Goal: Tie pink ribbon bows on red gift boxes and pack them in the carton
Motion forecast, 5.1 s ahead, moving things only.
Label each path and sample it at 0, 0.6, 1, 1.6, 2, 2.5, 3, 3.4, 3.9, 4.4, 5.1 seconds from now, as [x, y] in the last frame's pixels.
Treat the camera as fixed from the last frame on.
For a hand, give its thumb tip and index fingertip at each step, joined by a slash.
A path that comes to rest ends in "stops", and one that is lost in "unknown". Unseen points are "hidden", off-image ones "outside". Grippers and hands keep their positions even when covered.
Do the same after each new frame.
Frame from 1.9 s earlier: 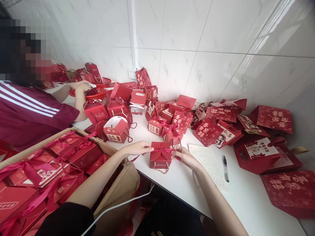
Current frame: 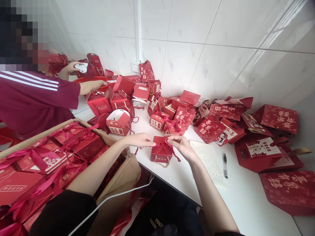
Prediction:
left hand: [157, 146]/[149, 149] [157, 145]/[157, 144] [161, 137]/[162, 141] [160, 138]/[161, 140] [160, 141]/[162, 141] [164, 143]/[165, 142] [164, 142]/[165, 140] [163, 142]/[160, 143] [162, 143]/[162, 141] [156, 146]/[167, 142] [165, 145]/[162, 143]
right hand: [167, 140]/[167, 144] [164, 141]/[159, 139] [162, 143]/[164, 140] [164, 141]/[166, 142] [165, 141]/[166, 142] [166, 141]/[167, 142] stops

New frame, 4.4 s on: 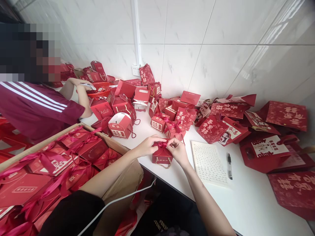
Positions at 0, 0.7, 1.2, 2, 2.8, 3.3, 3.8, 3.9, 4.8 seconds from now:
left hand: [156, 147]/[167, 143] [166, 146]/[162, 144] [166, 145]/[163, 146] [165, 143]/[161, 144] [163, 143]/[160, 146] [157, 148]/[154, 151] [159, 151]/[155, 152] [159, 152]/[156, 152] [156, 149]/[156, 148]
right hand: [165, 144]/[168, 146] [166, 144]/[168, 145] [167, 143]/[167, 145] [170, 145]/[168, 143] [170, 150]/[166, 148] [172, 151]/[171, 153] [167, 147]/[168, 150] [169, 147]/[169, 150] [169, 138]/[169, 140]

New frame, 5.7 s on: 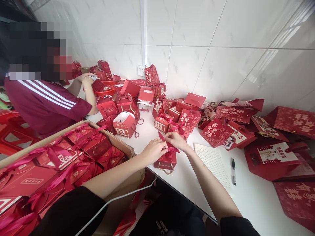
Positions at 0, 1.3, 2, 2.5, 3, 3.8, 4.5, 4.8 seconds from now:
left hand: [168, 151]/[166, 151] [167, 149]/[170, 147] [167, 147]/[169, 145] [162, 145]/[161, 141] [160, 149]/[155, 154] [159, 150]/[158, 145] [168, 137]/[167, 141] [168, 139]/[165, 139]
right hand: [164, 137]/[164, 140] [171, 152]/[173, 146] [172, 153]/[168, 152] [172, 147]/[170, 150] [174, 148]/[175, 145] [179, 142]/[177, 145] [170, 136]/[170, 131] [168, 136]/[167, 133]

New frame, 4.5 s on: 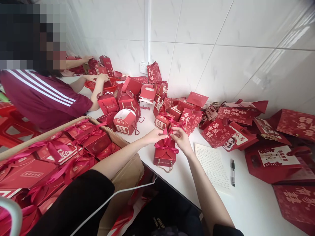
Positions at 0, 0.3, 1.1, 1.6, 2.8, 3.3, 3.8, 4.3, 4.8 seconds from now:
left hand: [169, 136]/[168, 139] [168, 138]/[166, 137] [166, 146]/[164, 145] [165, 150]/[165, 150] [165, 150]/[165, 151] [165, 149]/[163, 150] [164, 144]/[160, 143] [162, 147]/[156, 151] [160, 149]/[155, 151]
right hand: [171, 134]/[171, 130] [168, 135]/[168, 131] [165, 136]/[165, 135] [165, 135]/[166, 131] [173, 135]/[173, 133] [163, 131]/[163, 126] [175, 137]/[175, 135] [172, 150]/[169, 149] [174, 150]/[171, 150]

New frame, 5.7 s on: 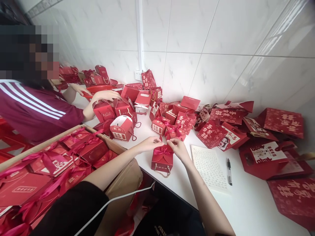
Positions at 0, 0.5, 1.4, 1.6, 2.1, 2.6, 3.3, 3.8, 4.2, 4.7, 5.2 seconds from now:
small red gift box with pink ribbon and gold rope handles: [162, 159] [162, 159] [162, 167] [162, 167] [168, 173] [175, 168] [174, 164] stops
left hand: [164, 144]/[163, 145] [164, 141]/[164, 144] [168, 157]/[170, 153] [169, 157]/[170, 154] [168, 162]/[163, 156] [164, 175]/[163, 173] [166, 154]/[163, 154] [171, 158]/[167, 160] [168, 156]/[166, 160] [172, 158]/[166, 159] [168, 151]/[162, 158]
right hand: [167, 140]/[167, 143] [164, 138]/[169, 138] [177, 142]/[176, 147] [176, 145]/[175, 150] [176, 160]/[175, 161] [186, 154]/[184, 155] [191, 159]/[188, 158] [177, 167]/[178, 160] [178, 175]/[181, 176] [182, 180]/[177, 176] [201, 163]/[197, 166]

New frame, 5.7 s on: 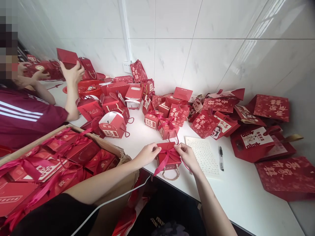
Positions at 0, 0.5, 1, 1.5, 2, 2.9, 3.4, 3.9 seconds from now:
small red gift box with pink ribbon and gold rope handles: [168, 156] [169, 157] [169, 156] [169, 156] [184, 155] [185, 144] [109, 141] [77, 171]
left hand: [162, 148]/[157, 153] [161, 148]/[156, 153] [161, 147]/[157, 152] [164, 147]/[158, 150] [180, 170]/[186, 173] [178, 128]/[177, 128] [76, 132]/[105, 141] [32, 178]/[79, 175]
right hand: [174, 145]/[179, 153] [177, 146]/[180, 153] [163, 165]/[159, 157] [178, 168]/[186, 147] [180, 167]/[201, 140] [234, 177]/[229, 138] unknown

